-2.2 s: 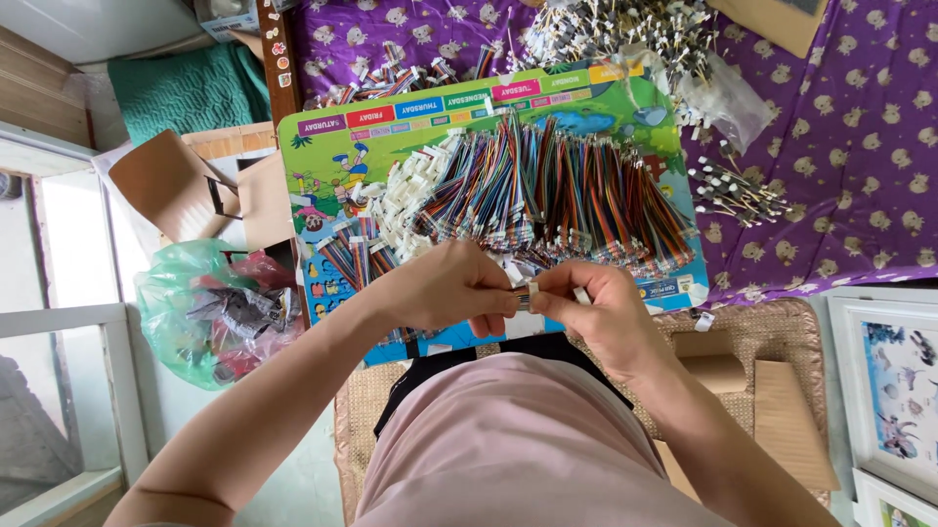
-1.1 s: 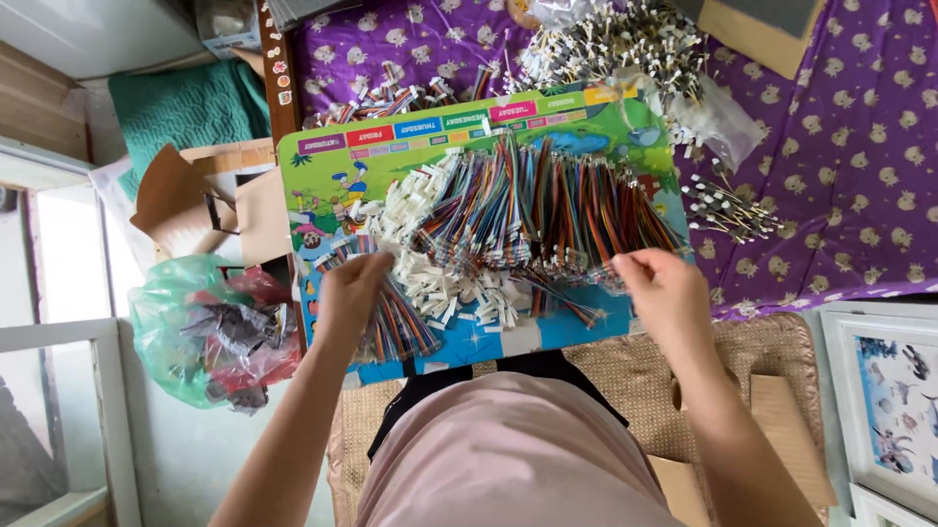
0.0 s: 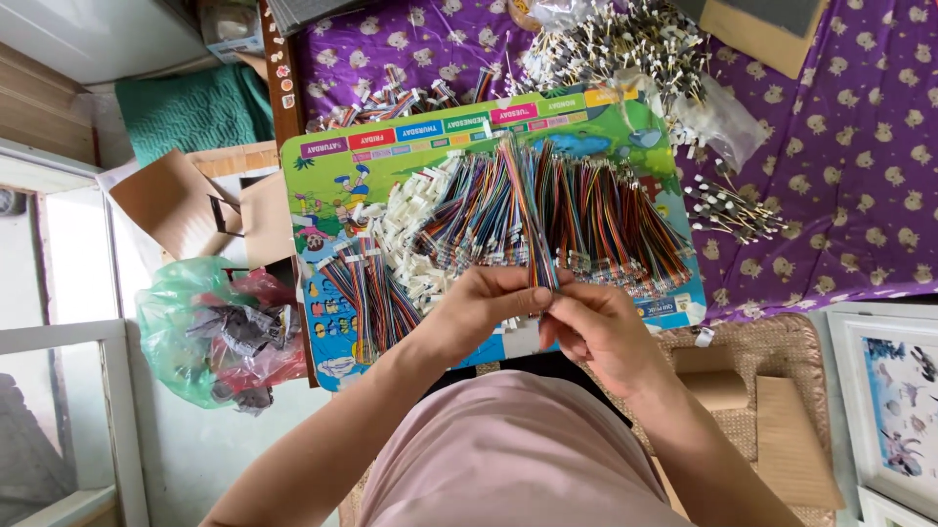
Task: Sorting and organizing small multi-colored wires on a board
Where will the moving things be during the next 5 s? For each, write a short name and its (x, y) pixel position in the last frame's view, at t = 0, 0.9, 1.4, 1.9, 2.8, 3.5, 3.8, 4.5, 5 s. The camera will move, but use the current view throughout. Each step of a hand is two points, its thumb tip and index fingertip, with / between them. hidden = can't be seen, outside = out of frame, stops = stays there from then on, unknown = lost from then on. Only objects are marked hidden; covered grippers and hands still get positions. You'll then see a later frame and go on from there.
multicolored ribbon cable: (528, 220) (494, 328) (493, 331) (493, 342) (473, 345) (466, 349) (464, 344) (458, 352) (452, 337)
small white plastic connector: hidden hidden hidden hidden (582, 326) (572, 299) (562, 302) (540, 311) (544, 316)
left hand: (563, 296)/(566, 315) (546, 286)/(538, 301) (540, 292)/(536, 307) (556, 300)/(544, 326) (529, 294)/(529, 307) (526, 324)/(528, 329) (528, 314)/(529, 322) (527, 334)/(527, 342) (531, 337)/(527, 341)
right hand: (546, 300)/(537, 319) (551, 258)/(540, 266) (552, 261)/(542, 298) (545, 265)/(532, 280) (565, 278)/(535, 256) (546, 302)/(538, 290) (535, 315)/(526, 298) (551, 312)/(535, 305) (557, 319)/(544, 309)

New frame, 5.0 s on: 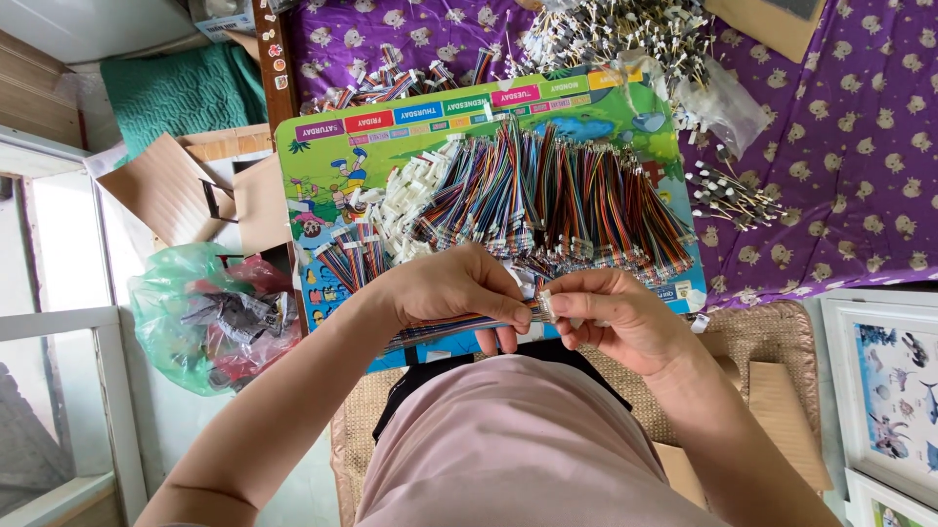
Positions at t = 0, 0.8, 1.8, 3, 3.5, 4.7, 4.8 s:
multicolored ribbon cable: (454, 324) (452, 323) (518, 303) (444, 277) (470, 299) (513, 302) (514, 302)
left hand: (535, 324)/(530, 328) (527, 321)/(526, 322) (525, 310)/(523, 328) (533, 293)/(532, 290) (519, 308)/(521, 305) (513, 301)/(503, 312) (513, 300)/(506, 314)
right hand: (560, 306)/(547, 296) (543, 299)/(537, 301) (540, 300)/(538, 296) (556, 283)/(548, 285) (548, 294)/(543, 291) (534, 297)/(531, 295) (534, 297)/(530, 295)

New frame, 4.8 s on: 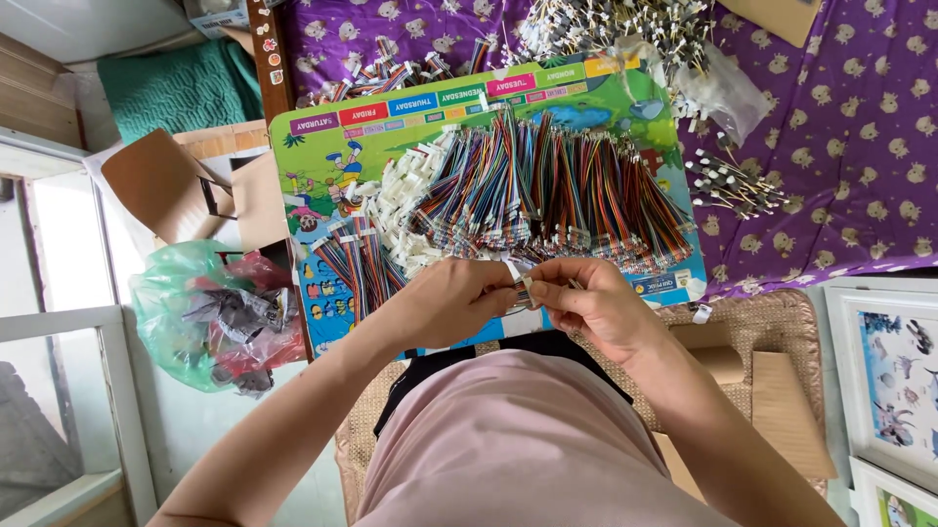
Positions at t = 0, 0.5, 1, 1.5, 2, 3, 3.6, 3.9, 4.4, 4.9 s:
multicolored ribbon cable: (510, 294) (430, 279) (385, 282) hidden hidden hidden hidden hidden hidden hidden
multicolored ribbon cable: hidden hidden (580, 192) (579, 182) (544, 196) (502, 327) (500, 331) (500, 329) (491, 324) (488, 335)
left hand: (509, 293)/(503, 306) (444, 249)/(456, 263) (384, 232)/(368, 218) (560, 250)/(563, 234) (570, 273)/(579, 276) (562, 293)/(563, 299) (559, 300)/(560, 312) (558, 295)/(554, 312) (548, 291)/(541, 308) (540, 299)/(541, 309)
right hand: (531, 290)/(527, 287) (540, 261)/(530, 268) (579, 228)/(593, 234) (616, 222)/(611, 275) (557, 295)/(556, 310) (577, 257)/(556, 253) (565, 258)/(549, 254) (558, 260)/(542, 258) (561, 265)/(543, 262) (559, 282)/(537, 260)

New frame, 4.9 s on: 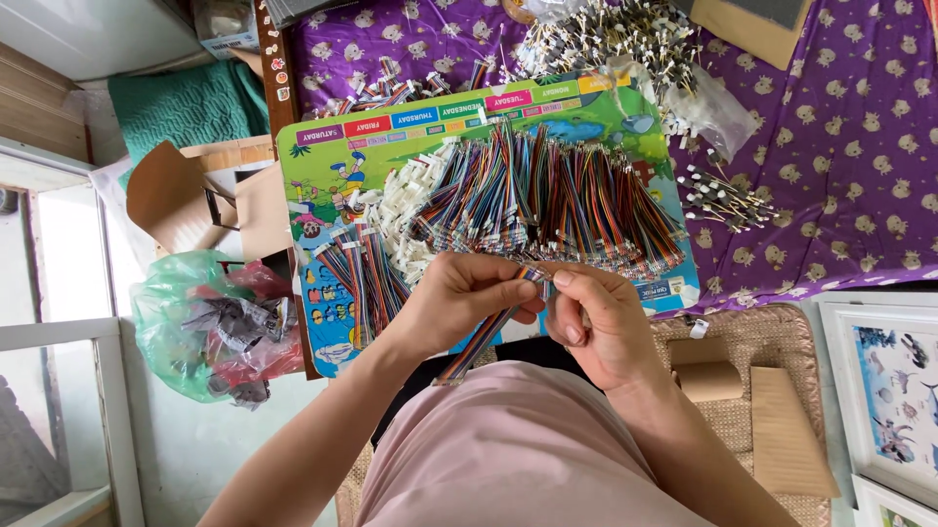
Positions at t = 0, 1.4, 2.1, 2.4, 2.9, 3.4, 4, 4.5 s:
multicolored ribbon cable: (488, 328) (493, 325) (471, 333) (470, 327) (449, 334) (449, 319) stops
left hand: (538, 291)/(539, 300) (546, 282)/(547, 291) (531, 310)/(535, 316) (525, 311)/(529, 316) (513, 330)/(517, 332) (519, 317)/(522, 320) stops
right hand: (556, 278)/(535, 257) (557, 261)/(543, 277) (551, 287)/(530, 270) (543, 302)/(525, 296) (539, 312)/(526, 297) (549, 310)/(533, 291) (544, 314)/(529, 292) (541, 310)/(526, 290)

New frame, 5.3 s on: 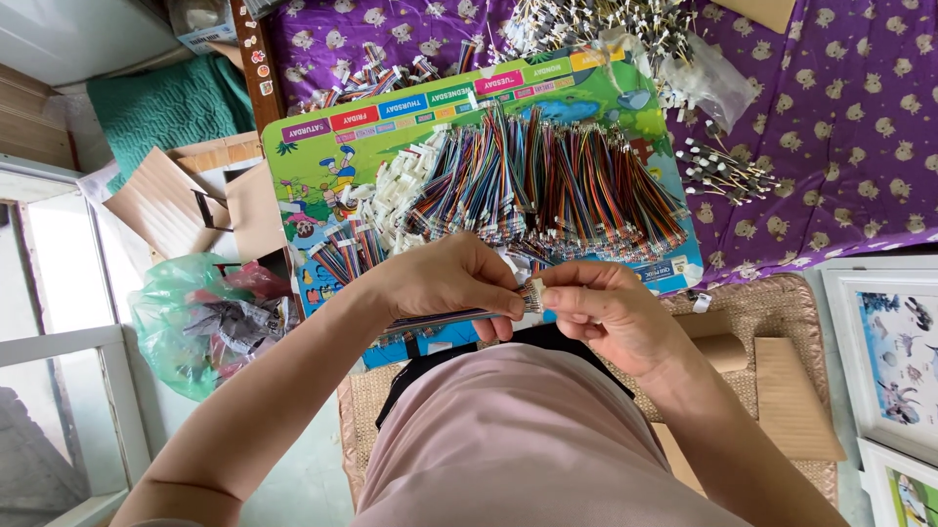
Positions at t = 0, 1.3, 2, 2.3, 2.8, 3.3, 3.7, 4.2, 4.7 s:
multicolored ribbon cable: (451, 316) (467, 316) (471, 315) (517, 292) (518, 290) (365, 279) hidden hidden hidden
multicolored ribbon cable: hidden hidden hidden hidden hidden hidden (598, 191) (576, 199) (520, 201)
small white plastic connector: (536, 296) (534, 295) (532, 299) (545, 286) (539, 288) (348, 242) hidden hidden hidden
left hand: (526, 314)/(528, 314) (524, 306)/(525, 320) (524, 301)/(522, 323) (525, 300)/(516, 325) (521, 302)/(516, 326) (358, 244)/(337, 229) (517, 257)/(523, 256) (551, 251)/(551, 254) (540, 254)/(544, 254)
right hand: (548, 302)/(534, 286) (533, 304)/(532, 292) (533, 308)/(529, 298) (541, 297)/(543, 285) (543, 297)/(540, 286) (598, 234)/(592, 248) (596, 233)/(586, 257) (553, 265)/(554, 280) (533, 286)/(549, 300)

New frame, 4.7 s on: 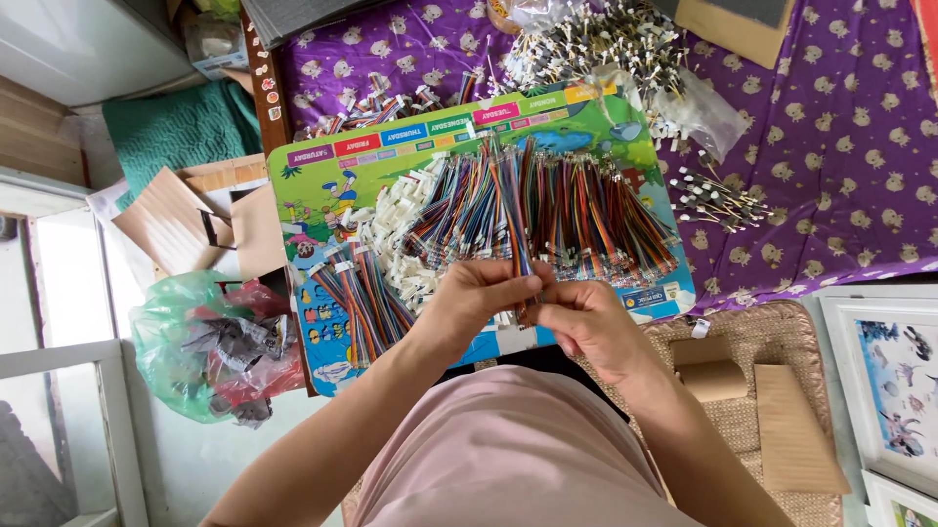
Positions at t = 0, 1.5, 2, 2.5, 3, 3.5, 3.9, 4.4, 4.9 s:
multicolored ribbon cable: (514, 231) (491, 341) (490, 342) (481, 342) (457, 332) (460, 352) (460, 354) (444, 338) (440, 340)
small white plastic connector: hidden hidden hidden hidden (551, 296) (544, 304) (537, 310) (530, 318) (527, 321)
left hand: (534, 283)/(538, 282) (546, 299)/(547, 308) (542, 296)/(539, 311) (535, 294)/(537, 303) (513, 297)/(520, 302) (523, 330)/(523, 336) (517, 344)/(525, 343) (514, 335)/(515, 334) (514, 338)/(517, 339)
right hand: (526, 313)/(542, 328) (548, 261)/(541, 288) (548, 266)/(534, 283) (544, 264)/(535, 283) (548, 295)/(532, 268) (531, 301)/(519, 275) (525, 323)/(513, 314) (541, 316)/(525, 311) (539, 325)/(522, 310)

